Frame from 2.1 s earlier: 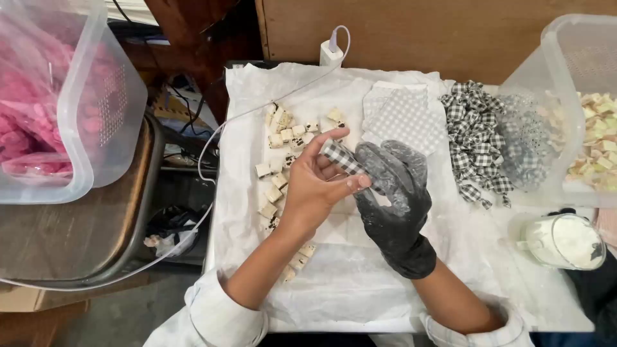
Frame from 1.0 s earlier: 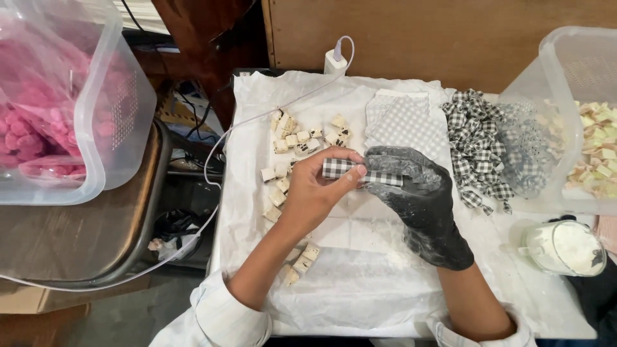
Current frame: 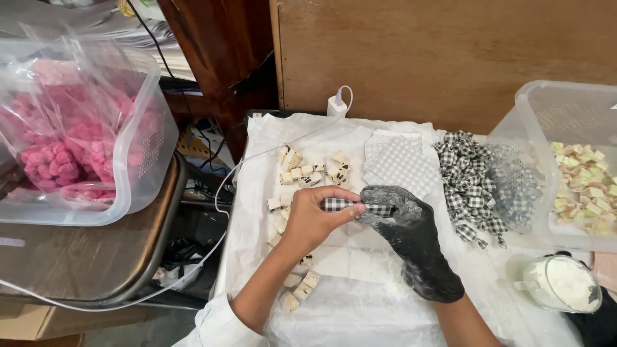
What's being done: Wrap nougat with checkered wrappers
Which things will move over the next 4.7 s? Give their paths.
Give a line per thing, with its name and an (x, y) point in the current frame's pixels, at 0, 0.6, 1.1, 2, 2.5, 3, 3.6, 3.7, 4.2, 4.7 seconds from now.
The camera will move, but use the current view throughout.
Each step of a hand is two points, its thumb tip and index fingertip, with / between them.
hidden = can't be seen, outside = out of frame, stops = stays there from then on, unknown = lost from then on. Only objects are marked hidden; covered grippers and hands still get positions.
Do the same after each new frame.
left hand: (361, 214)/(357, 200) (364, 214)/(359, 199) (365, 221)/(363, 208) (364, 224)/(360, 205) (367, 222)/(366, 193) (367, 225)/(367, 202) (366, 221)/(362, 199) (365, 220)/(359, 197) (360, 211)/(355, 195) (357, 215)/(353, 196)
right hand: (361, 222)/(375, 192) (363, 210)/(368, 207) (374, 213)/(377, 207) (362, 224)/(374, 210) (373, 221)/(374, 209) (367, 223)/(370, 206) (370, 220)/(380, 203) (364, 216)/(379, 199) (368, 214)/(374, 190) (359, 214)/(379, 193)

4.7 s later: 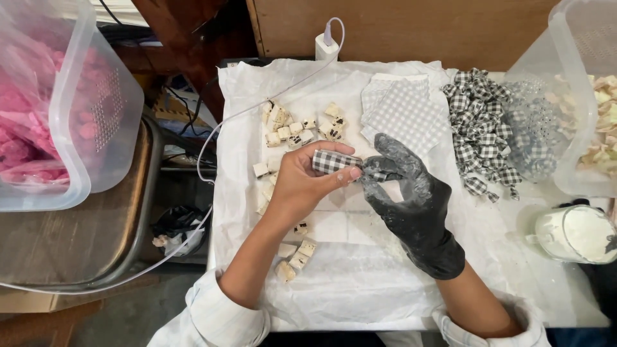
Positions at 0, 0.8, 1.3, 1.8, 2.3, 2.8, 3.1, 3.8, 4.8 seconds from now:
nougat in black-and-white checkered wrapper: (345, 165) (351, 171) (340, 167) (350, 176) (349, 168) (349, 182) (355, 170) (354, 166) (376, 184)
left hand: (352, 178)/(347, 156) (369, 184)/(365, 150) (352, 173)/(337, 130) (359, 187)/(351, 141) (362, 183)/(342, 130) (357, 192)/(334, 114) (363, 187)/(341, 120) (360, 181)/(331, 121) (363, 191)/(362, 175)
right hand: (354, 177)/(378, 152) (367, 187)/(377, 152) (364, 183)/(380, 168) (373, 183)/(381, 155) (371, 175)/(397, 147) (379, 178)/(388, 152) (383, 188)/(429, 178) (377, 174)/(387, 153) (368, 183)/(387, 173)

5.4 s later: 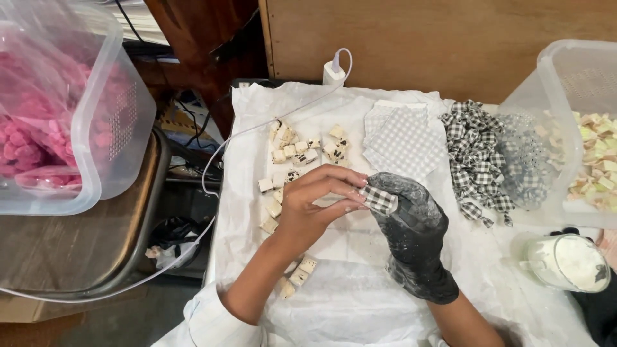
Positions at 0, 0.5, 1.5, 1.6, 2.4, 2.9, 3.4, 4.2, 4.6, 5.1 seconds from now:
nougat in black-and-white checkered wrapper: (378, 199) (370, 184) (371, 188) (369, 187) (355, 185) (362, 187) (363, 177) (371, 186) (357, 186) (362, 189)
left hand: (366, 203)/(364, 198) (361, 192)/(359, 184) (359, 189)/(358, 193) (358, 188)/(358, 192) (362, 195)/(360, 178) (364, 197)/(361, 181) (357, 186)/(351, 170) (362, 194)/(361, 179) (364, 197)/(364, 185) (366, 202)/(367, 185)
right hand: (372, 205)/(391, 183) (367, 200)/(399, 179) (369, 184)/(377, 179) (370, 185)/(377, 180) (369, 200)/(386, 183) (370, 198)/(391, 176) (378, 196)/(404, 169) (366, 206)/(404, 175) (369, 205)/(386, 186) (371, 195)/(389, 176)

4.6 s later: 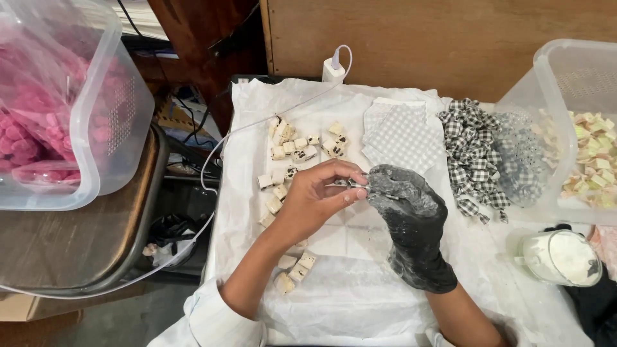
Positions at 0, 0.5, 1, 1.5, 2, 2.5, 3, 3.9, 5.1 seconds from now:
nougat in black-and-white checkered wrapper: (357, 183) (363, 185) (356, 184) (358, 186) (351, 178) (358, 182) (358, 178) (350, 177) (346, 191)
left hand: (364, 194)/(364, 181) (367, 198)/(368, 181) (363, 196)/(361, 178) (364, 199)/(362, 182) (357, 191)/(350, 152) (365, 198)/(361, 166) (364, 197)/(359, 167) (343, 169)/(351, 169) (351, 175)/(351, 198)
right hand: (368, 201)/(386, 183) (371, 192)/(389, 173) (367, 195)/(383, 180) (367, 194)/(380, 179) (362, 202)/(381, 181) (371, 192)/(376, 190) (372, 195)/(378, 178) (369, 192)/(402, 155) (367, 205)/(363, 197)

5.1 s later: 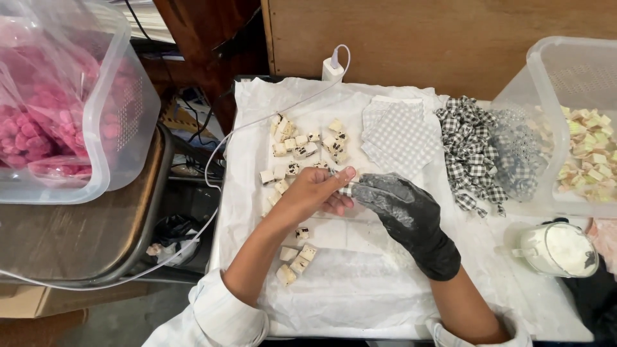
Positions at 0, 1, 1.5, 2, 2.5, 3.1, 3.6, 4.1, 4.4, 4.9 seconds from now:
nougat in black-and-white checkered wrapper: (345, 186) (361, 181) (359, 182) (351, 182) (350, 183) (352, 181) (359, 175) (359, 183) (360, 181) (356, 188)
left hand: (350, 171)/(350, 193) (353, 177)/(358, 181) (360, 192)/(359, 172) (358, 189)/(361, 173) (361, 192)/(361, 180) (363, 192)/(364, 188) (367, 191)/(369, 171) (363, 195)/(366, 171) (365, 196)/(368, 169) (361, 196)/(368, 182)
right hand: (366, 200)/(362, 192) (373, 182)/(389, 163) (374, 191)/(380, 175) (359, 196)/(379, 170) (366, 196)/(377, 179) (374, 188)/(377, 177) (381, 188)/(386, 176) (371, 192)/(374, 181) (375, 193)/(385, 176) (374, 194)/(380, 172)

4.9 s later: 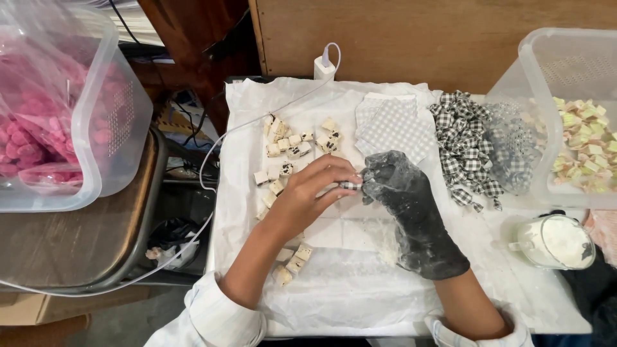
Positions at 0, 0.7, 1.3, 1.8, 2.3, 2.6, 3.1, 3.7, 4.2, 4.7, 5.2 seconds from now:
left hand: (353, 193)/(360, 180) (353, 194)/(357, 174) (352, 191)/(355, 171) (353, 189)/(361, 172) (357, 194)/(363, 176) (357, 190)/(355, 161) (355, 188)/(352, 165) (360, 194)/(359, 170) (356, 192)/(352, 161) (357, 190)/(350, 158) (357, 193)/(352, 170)
right hand: (369, 191)/(374, 169) (362, 189)/(372, 177) (372, 206)/(378, 188) (371, 180)/(381, 179) (367, 175)/(382, 167) (373, 189)/(391, 180) (363, 184)/(388, 165) (375, 191)/(396, 164) (362, 187)/(387, 165) (369, 188)/(391, 161) (369, 187)/(379, 151)

